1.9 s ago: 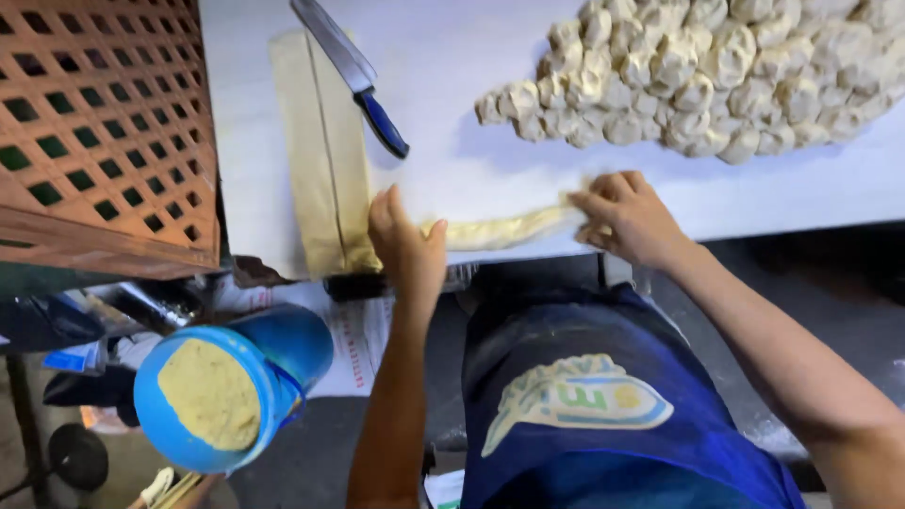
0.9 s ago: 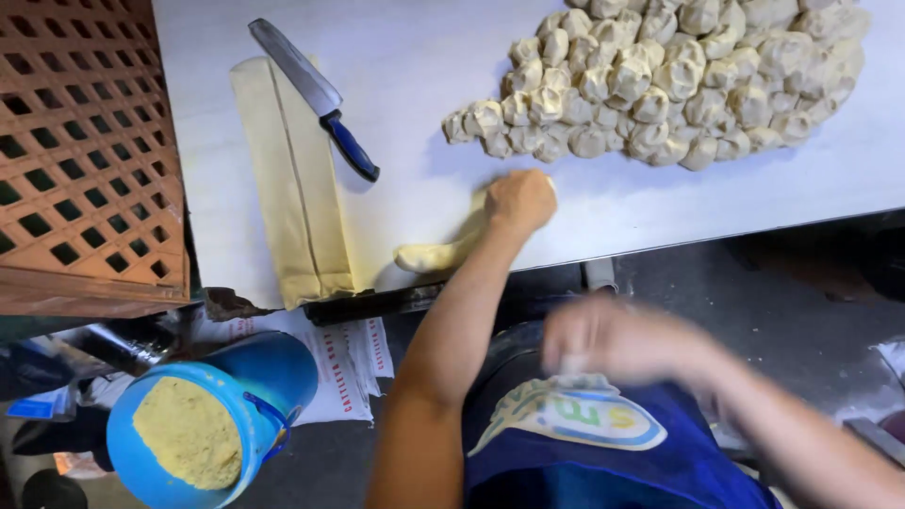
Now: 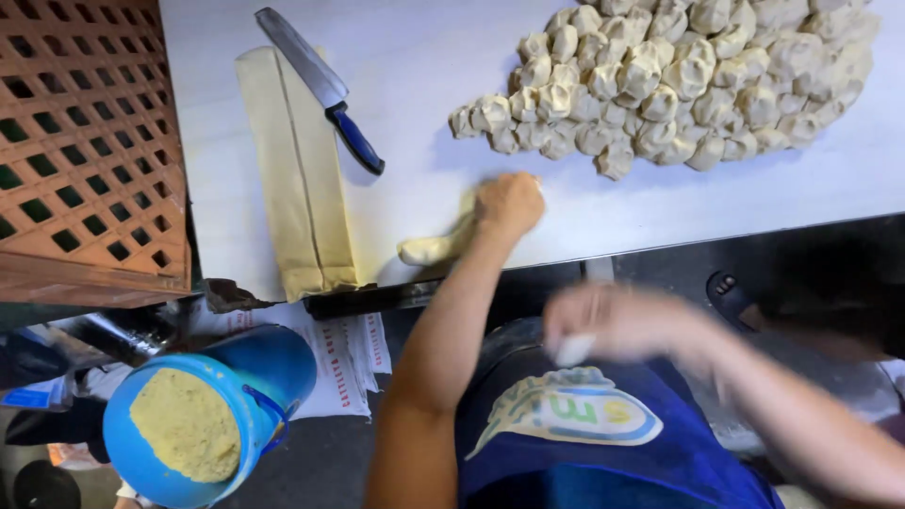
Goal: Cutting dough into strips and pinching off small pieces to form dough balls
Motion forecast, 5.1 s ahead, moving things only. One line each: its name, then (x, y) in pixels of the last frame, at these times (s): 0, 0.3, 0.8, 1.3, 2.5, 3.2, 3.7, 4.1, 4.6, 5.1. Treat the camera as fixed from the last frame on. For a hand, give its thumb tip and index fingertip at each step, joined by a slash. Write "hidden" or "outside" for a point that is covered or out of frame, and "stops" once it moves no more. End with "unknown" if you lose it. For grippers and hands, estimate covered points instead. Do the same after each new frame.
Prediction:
rolled dough rope: (461, 238) (470, 241) (456, 232) (444, 238) (468, 234) (449, 242) (452, 212) (461, 238) (443, 231) (438, 192)
left hand: (544, 194)/(530, 199) (502, 242)/(493, 219) (510, 196)/(506, 209) (475, 235)/(463, 217) (494, 236)/(485, 224) (462, 258)/(453, 227) (456, 197)/(459, 204) (469, 257)/(437, 206) (442, 258)/(423, 208) (455, 201)/(445, 189)
right hand: (558, 313)/(547, 311) (549, 203)/(550, 179) (528, 254)/(529, 265) (472, 212)/(473, 209) (486, 204)/(487, 207) (466, 214)/(467, 221) (475, 242)/(470, 248) (489, 245)/(479, 221) (460, 208)/(459, 221) (438, 169)/(446, 176)

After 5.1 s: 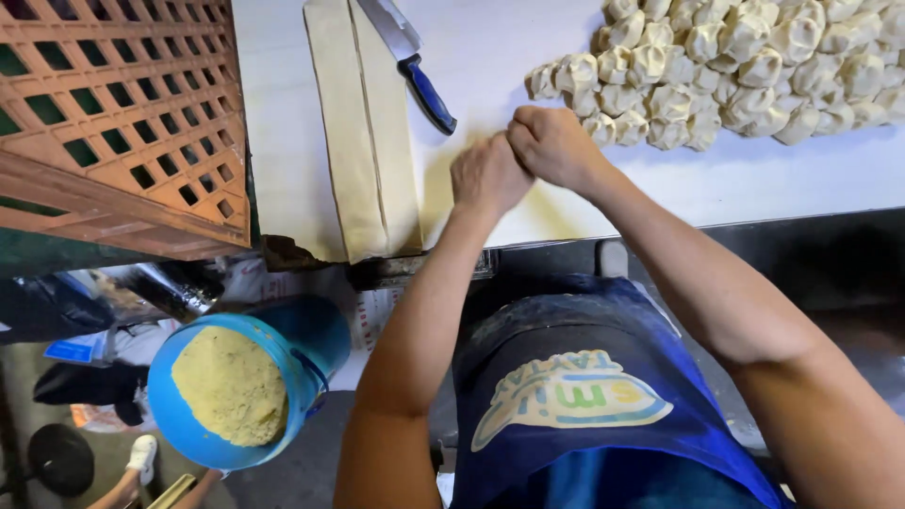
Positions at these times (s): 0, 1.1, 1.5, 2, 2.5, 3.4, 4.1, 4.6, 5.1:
blue-handled knife: (404, 51) (404, 51) (404, 51) (446, 21) (462, 21) stops
long dough strip: (344, 130) (344, 130) (344, 130) (344, 130) (338, 128) (295, 333) (623, 195) (610, 198) (596, 185)
left hand: (525, 166)/(513, 155) (723, 84)/(698, 88) (389, 143)/(404, 176) (282, 18)/(276, 0) (338, 7)/outside outside (563, 208)/(533, 189) (542, 197)/(539, 169) (525, 206)/(501, 180)

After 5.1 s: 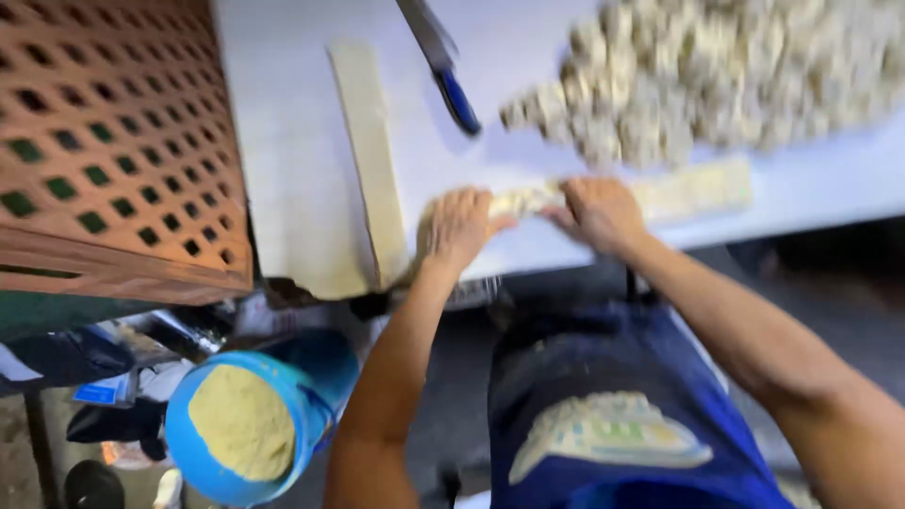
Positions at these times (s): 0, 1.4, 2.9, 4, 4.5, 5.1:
long dough strip: (580, 198) (494, 236) (488, 239) (464, 246) (455, 249) (448, 248)
left hand: (511, 224)/(487, 201) (568, 245)/(538, 237) (607, 230)/(590, 186) (579, 245)/(567, 196) (606, 225)/(576, 168) (572, 210)/(564, 205)
right hand: (549, 213)/(564, 192) (579, 256)/(576, 215) (604, 180)/(603, 190) (577, 193)/(577, 201) (621, 310)/(639, 323) (574, 182)/(573, 195)

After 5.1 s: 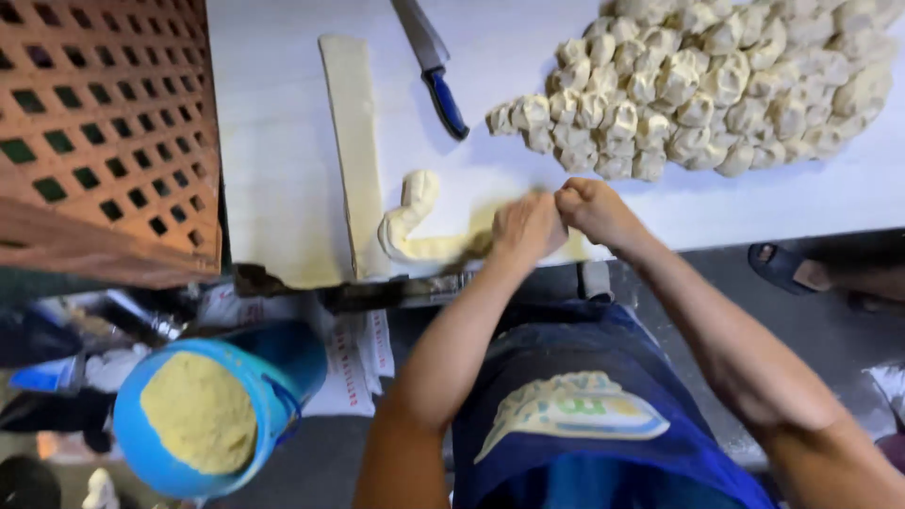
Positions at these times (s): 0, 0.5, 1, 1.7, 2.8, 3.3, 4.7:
long dough strip: (431, 249) (422, 246) (414, 251) (412, 244) (407, 237) (470, 238) (499, 239)
left hand: (555, 218)/(547, 213) (528, 233)/(518, 217) (525, 181)/(517, 191) (537, 231)/(521, 215) (495, 224)/(489, 205) (464, 198)/(412, 174) (577, 234)/(573, 209)
right hand: (558, 190)/(557, 203) (558, 191)/(560, 173) (557, 371)/(540, 368) (514, 195)/(522, 202) (489, 202)/(494, 213) (510, 259)/(508, 228) (581, 192)/(585, 207)

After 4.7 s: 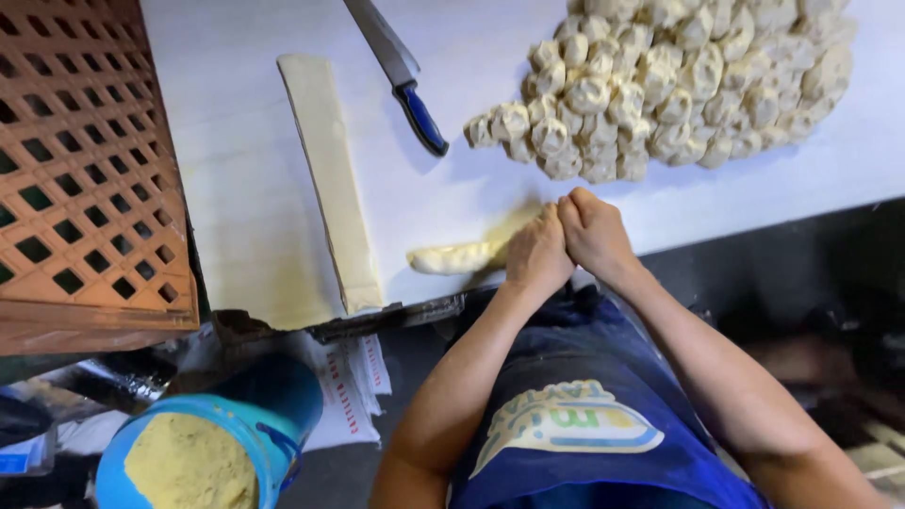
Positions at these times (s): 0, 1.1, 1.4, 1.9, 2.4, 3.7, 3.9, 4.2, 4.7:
long dough strip: (484, 254) (471, 262) (465, 252) (447, 261) (469, 252) (478, 264) (486, 258) (501, 238) (490, 271)
left hand: (563, 243)/(557, 219) (554, 244)/(537, 231) (556, 232)/(521, 197) (497, 266)/(482, 231) (495, 268)/(483, 228) (478, 283)/(464, 257) (494, 284)/(475, 246) (504, 261)/(510, 255) (485, 284)/(463, 223)
right hand: (563, 200)/(568, 215) (539, 210)/(542, 218) (618, 399)/(635, 374) (485, 220)/(489, 231) (553, 233)/(545, 184) (495, 262)/(486, 216) (487, 234)/(486, 238) (508, 209)/(506, 219) (482, 246)/(474, 233)

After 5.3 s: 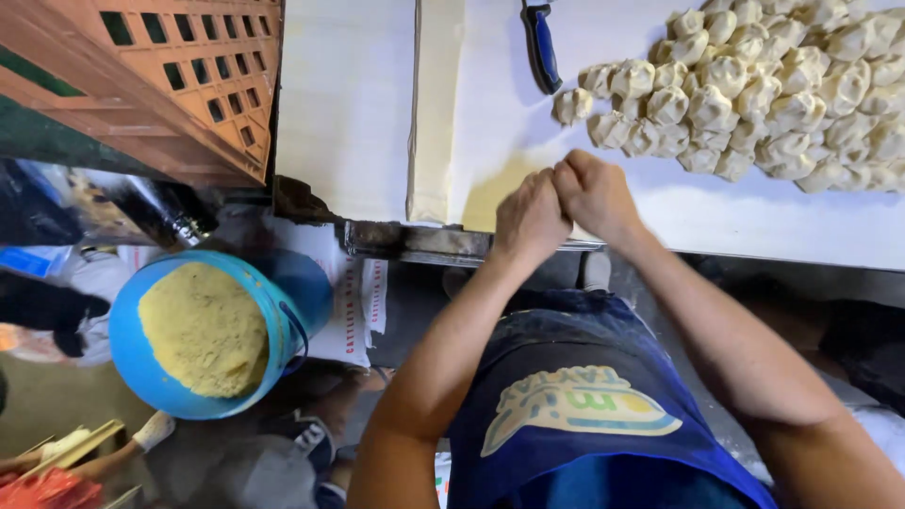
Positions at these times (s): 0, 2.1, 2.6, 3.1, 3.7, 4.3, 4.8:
long dough strip: (436, 93) (436, 93) (445, 70) (443, 93) (525, 196) (502, 190) (515, 194)
left hand: (561, 208)/(556, 189) (700, 184)/(725, 167) (457, 191)/(428, 175) (449, 159)/(418, 120) (481, 197)/(482, 161) (615, 217)/(579, 205) (552, 201)/(515, 192)
right hand: (559, 169)/(561, 174) outside (497, 90)/(496, 84) (454, 40)/(432, 13) (645, 238)/(651, 189) (612, 219)/(624, 207) (583, 223)/(603, 190)

